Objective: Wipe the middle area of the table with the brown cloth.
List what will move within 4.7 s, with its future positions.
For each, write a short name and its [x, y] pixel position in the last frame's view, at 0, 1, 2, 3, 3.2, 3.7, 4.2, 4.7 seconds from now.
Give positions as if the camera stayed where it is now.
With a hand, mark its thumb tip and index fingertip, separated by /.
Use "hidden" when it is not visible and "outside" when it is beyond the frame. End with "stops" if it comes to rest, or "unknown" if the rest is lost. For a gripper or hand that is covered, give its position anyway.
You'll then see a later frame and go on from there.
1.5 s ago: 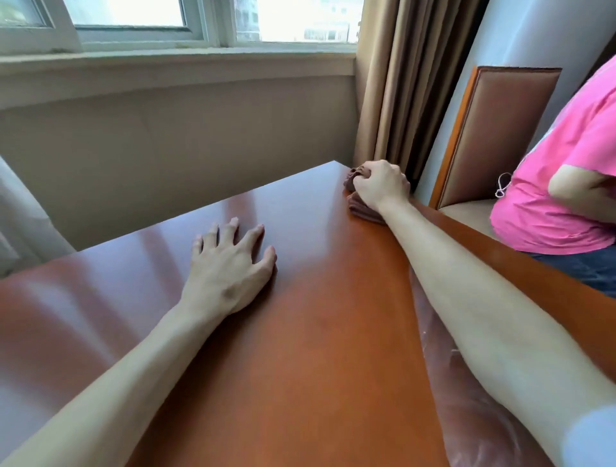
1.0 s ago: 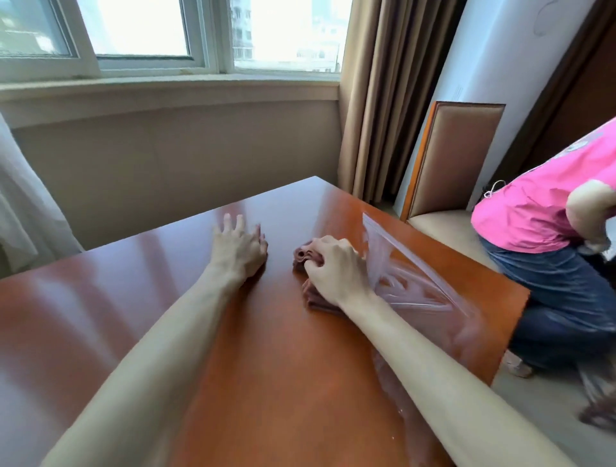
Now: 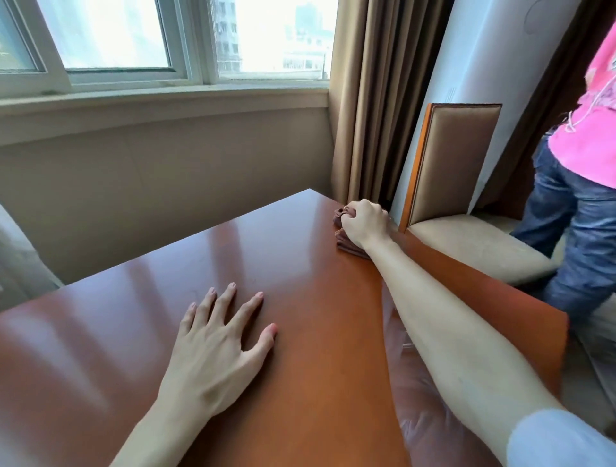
brown cloth: [348, 235] [349, 224] [328, 253] [250, 339] [272, 253] [305, 228] [327, 279] [303, 213]
left hand: [271, 327]/[261, 286] [268, 327]/[259, 289] [209, 280]/[198, 260] [208, 282]/[198, 262] [205, 280]/[198, 259] stops
right hand: [352, 220]/[351, 225] [350, 212]/[347, 210] [320, 231]/[321, 230] [235, 309]/[230, 301] [268, 232]/[272, 238] [309, 213]/[307, 217] [320, 256]/[309, 245] [307, 201]/[304, 201]

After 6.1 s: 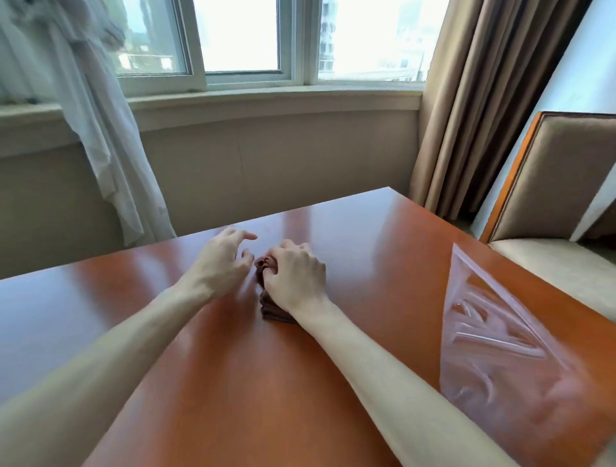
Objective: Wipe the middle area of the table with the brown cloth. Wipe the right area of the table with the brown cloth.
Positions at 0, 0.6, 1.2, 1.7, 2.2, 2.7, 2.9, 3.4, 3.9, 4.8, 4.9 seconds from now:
brown cloth: [272, 293] [208, 343] [237, 239] outside [99, 278] outside outside outside outside outside outside
left hand: [244, 253]/[256, 240] [142, 360]/[153, 321] [145, 352]/[150, 313] outside/[3, 347] outside outside outside outside outside outside outside
right hand: [270, 262]/[271, 265] [193, 317]/[190, 309] [240, 223]/[239, 226] [17, 449]/outside [86, 259]/[87, 260] outside outside outside outside outside [484, 459]/[469, 425]

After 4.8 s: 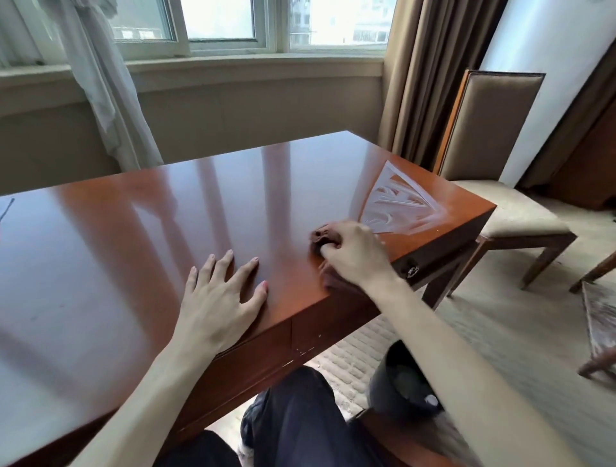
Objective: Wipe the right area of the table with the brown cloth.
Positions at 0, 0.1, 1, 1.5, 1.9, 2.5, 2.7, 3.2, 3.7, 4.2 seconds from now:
brown cloth: [330, 262] [372, 242] [404, 233] [363, 222] [359, 225] [354, 229] [356, 201] [367, 170] [340, 241] [351, 206]
left hand: [265, 282]/[255, 254] [265, 282]/[256, 255] [335, 214]/[330, 199] [335, 215]/[330, 200] [335, 215]/[330, 199] [336, 215]/[331, 202] [334, 197]/[331, 186] [328, 190]/[322, 177] stops
right hand: [325, 248]/[321, 236] [372, 227]/[370, 222] [416, 213]/[411, 210] [372, 196]/[368, 194] [356, 207]/[359, 206] [350, 215]/[349, 206] [354, 183]/[354, 178] [371, 159]/[371, 162] [344, 221]/[338, 215] [359, 181]/[356, 182]

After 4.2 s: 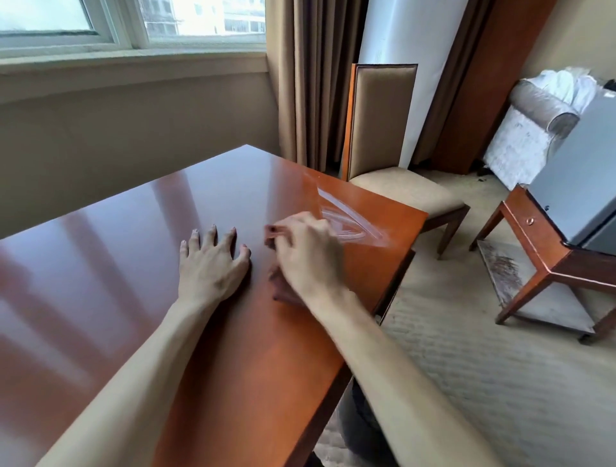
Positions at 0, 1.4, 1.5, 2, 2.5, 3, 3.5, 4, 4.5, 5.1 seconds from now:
brown cloth: [282, 268] [287, 261] [292, 277] [292, 238] [292, 193] [294, 246] [289, 172] [295, 251] [307, 171] [310, 265]
left hand: [242, 248]/[232, 230] [242, 247]/[231, 229] [243, 248]/[231, 229] [242, 249]/[231, 229] [241, 246]/[232, 226] [264, 218]/[256, 205] [263, 214]/[254, 196] [264, 217]/[255, 202] stops
right hand: [284, 232]/[280, 231] [287, 240]/[282, 234] [288, 253]/[281, 245] [287, 218]/[282, 210] [291, 179]/[288, 182] [287, 224]/[280, 219] [289, 160]/[286, 161] [287, 228]/[279, 222] [307, 157]/[305, 163] [304, 246]/[292, 235]

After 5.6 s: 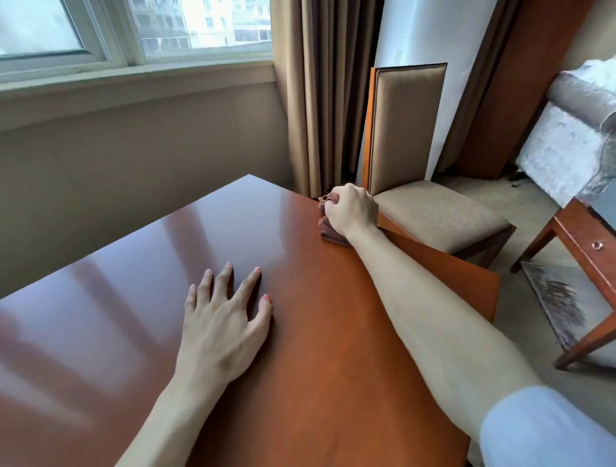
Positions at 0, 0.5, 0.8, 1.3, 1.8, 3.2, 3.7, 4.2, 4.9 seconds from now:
brown cloth: [331, 222] [358, 409] [357, 296] [346, 246] [368, 360] [290, 208] [235, 208] [256, 208] [193, 217]
left hand: [263, 298]/[255, 265] [265, 299]/[256, 271] [264, 300]/[257, 270] [262, 298]/[254, 265] [263, 300]/[256, 270] [240, 267]/[228, 239] [239, 263]/[226, 231] [238, 266]/[229, 238] [238, 266]/[231, 239]
right hand: [333, 203]/[330, 206] [351, 383]/[331, 354] [350, 268]/[340, 253] [347, 224]/[346, 228] [361, 325]/[349, 317] [295, 184]/[295, 185] [226, 195]/[213, 196] [246, 194]/[236, 194] [185, 205]/[180, 208]

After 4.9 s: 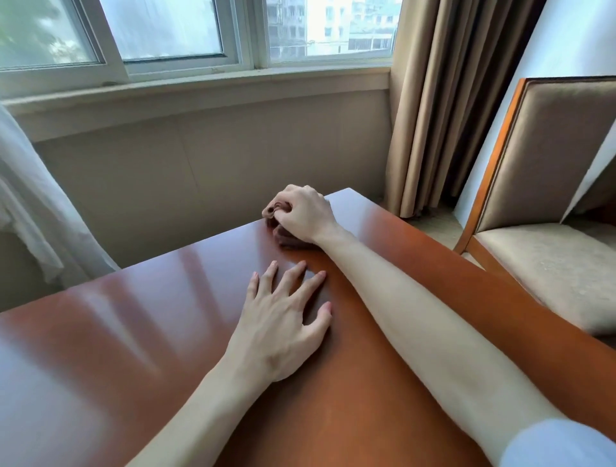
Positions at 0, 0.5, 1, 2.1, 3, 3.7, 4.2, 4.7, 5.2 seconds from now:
brown cloth: [285, 227] [384, 335] [416, 264] [218, 450] [293, 455] [207, 251] [339, 277] [357, 374] [410, 248]
left hand: [326, 302]/[322, 265] [326, 308]/[321, 273] [326, 308]/[322, 272] [184, 326]/[190, 295] [172, 331]/[176, 298] [172, 328]/[181, 288] [173, 324]/[182, 290] [297, 334]/[293, 296] [298, 334]/[296, 289]
right hand: [280, 213]/[274, 215] [381, 305]/[369, 294] [422, 240]/[414, 239] [197, 404]/[191, 388] [288, 410]/[279, 387] [209, 228]/[210, 231] [343, 254]/[344, 260] [355, 334]/[351, 322] [419, 226]/[416, 232]

